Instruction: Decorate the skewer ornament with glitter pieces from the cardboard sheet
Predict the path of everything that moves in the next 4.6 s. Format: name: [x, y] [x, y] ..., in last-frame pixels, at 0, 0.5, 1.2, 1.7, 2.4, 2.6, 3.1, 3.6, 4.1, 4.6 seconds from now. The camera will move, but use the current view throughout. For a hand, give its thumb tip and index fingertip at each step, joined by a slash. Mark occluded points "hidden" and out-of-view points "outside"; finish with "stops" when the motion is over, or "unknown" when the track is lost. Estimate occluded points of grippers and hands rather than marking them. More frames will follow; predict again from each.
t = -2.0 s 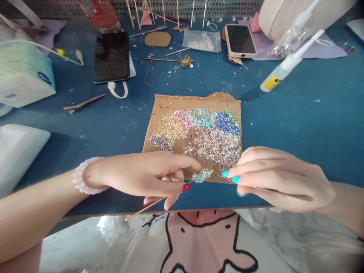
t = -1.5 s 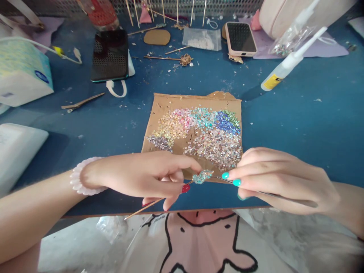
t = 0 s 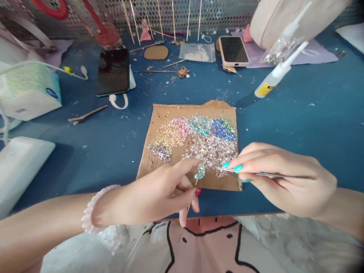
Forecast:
metal tweezers: [264, 174] [258, 174] [258, 175] [258, 176] [258, 177] [258, 177] [259, 178] [257, 186] [266, 183] [271, 190]
left hand: [197, 191]/[206, 169] [199, 191]/[204, 176] [199, 191]/[206, 176] [199, 191]/[205, 173] [199, 191]/[203, 180] [198, 191]/[205, 177] [196, 191]/[204, 177] [197, 190]/[206, 178] [197, 194]/[202, 183] [199, 191]/[206, 176]
right hand: [241, 172]/[238, 178] [234, 171]/[233, 178] [235, 171]/[233, 177] [234, 172]/[234, 177] [236, 172]/[233, 177] [235, 172]/[234, 177] [235, 172]/[233, 177] [234, 177]/[233, 183] [241, 177]/[241, 181] [247, 183]/[243, 192]

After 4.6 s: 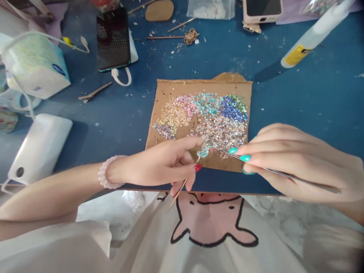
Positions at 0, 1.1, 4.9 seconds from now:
metal tweezers: [277, 173] [264, 171] [183, 174]
left hand: [201, 170]/[209, 157] [199, 171]/[206, 162] [195, 141]/[205, 158]
right hand: [251, 165]/[246, 173] [239, 162]/[239, 169] [208, 203]/[190, 193]

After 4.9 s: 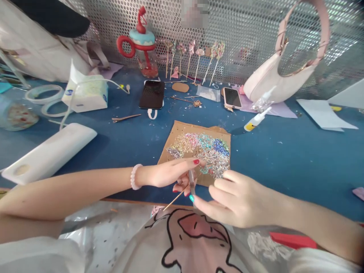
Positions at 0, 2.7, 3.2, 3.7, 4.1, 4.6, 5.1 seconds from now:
skewer with teal glitter ornament: [203, 171] [203, 183] [200, 192] [201, 190] stops
metal tweezers: [192, 184] hidden [224, 172] [221, 169] [217, 157] [218, 155] [218, 154]
left hand: [203, 160]/[205, 177] [197, 191]/[207, 191] [194, 196]/[205, 199] [195, 195]/[205, 199] [196, 194]/[206, 197] stops

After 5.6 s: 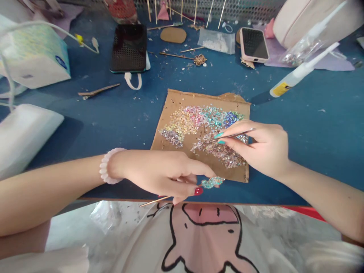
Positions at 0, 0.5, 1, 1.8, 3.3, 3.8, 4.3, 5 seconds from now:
skewer with teal glitter ornament: [211, 183] [211, 183] [211, 183] [207, 192] [191, 166] stops
metal tweezers: [234, 135] [234, 134] [235, 134] [236, 155] [244, 155] [246, 169] [243, 173] [242, 173]
left hand: [199, 190]/[218, 189] [199, 190]/[218, 190] [201, 191]/[217, 190] [190, 195]/[212, 200] [183, 175]/[196, 172] [183, 172]/[193, 178] [180, 172]/[190, 181] [181, 168]/[187, 178]
right hand: [220, 138]/[222, 142] [220, 137]/[222, 141] [221, 137]/[221, 142] [218, 158]/[220, 163] [225, 159]/[229, 162] [226, 170]/[228, 174] [223, 171]/[221, 172] [222, 170]/[221, 173]

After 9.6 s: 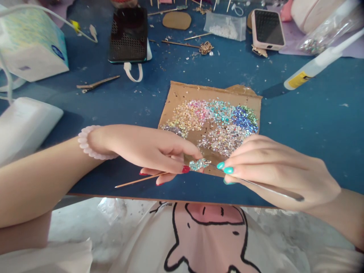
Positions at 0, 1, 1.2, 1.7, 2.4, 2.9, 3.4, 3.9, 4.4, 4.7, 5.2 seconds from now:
skewer with teal glitter ornament: [197, 165] [197, 165] [197, 165] [197, 163] [196, 162] [195, 162] [188, 168] [186, 168] [184, 170] [182, 184] [183, 186]
metal tweezers: [257, 185] [256, 189] [263, 181] [255, 143] [254, 151] [262, 138] [266, 127] [275, 90] [270, 99] [271, 104] [275, 106]
cardboard sheet with glitter pieces: [211, 127] [211, 127] [211, 127] [211, 127] [211, 127] [211, 127] [211, 127] [211, 127] [218, 134] [216, 140] [215, 143]
left hand: [188, 170]/[193, 181] [190, 171]/[193, 183] [189, 171]/[193, 182] [182, 169]/[190, 175] [184, 168]/[200, 170] [182, 169]/[200, 167] [174, 173]/[189, 179] [173, 171]/[186, 178] [172, 173]/[180, 181] [169, 184]/[182, 196] [166, 187]/[179, 196]
right hand: [234, 173]/[230, 185] [233, 179]/[227, 184] [236, 173]/[237, 178] [233, 147]/[234, 151] [238, 154]/[238, 154] [246, 141]/[242, 147] [246, 137]/[246, 137] [258, 94]/[260, 92] [258, 104]/[255, 101] [262, 106]/[255, 102] [264, 109]/[260, 110]

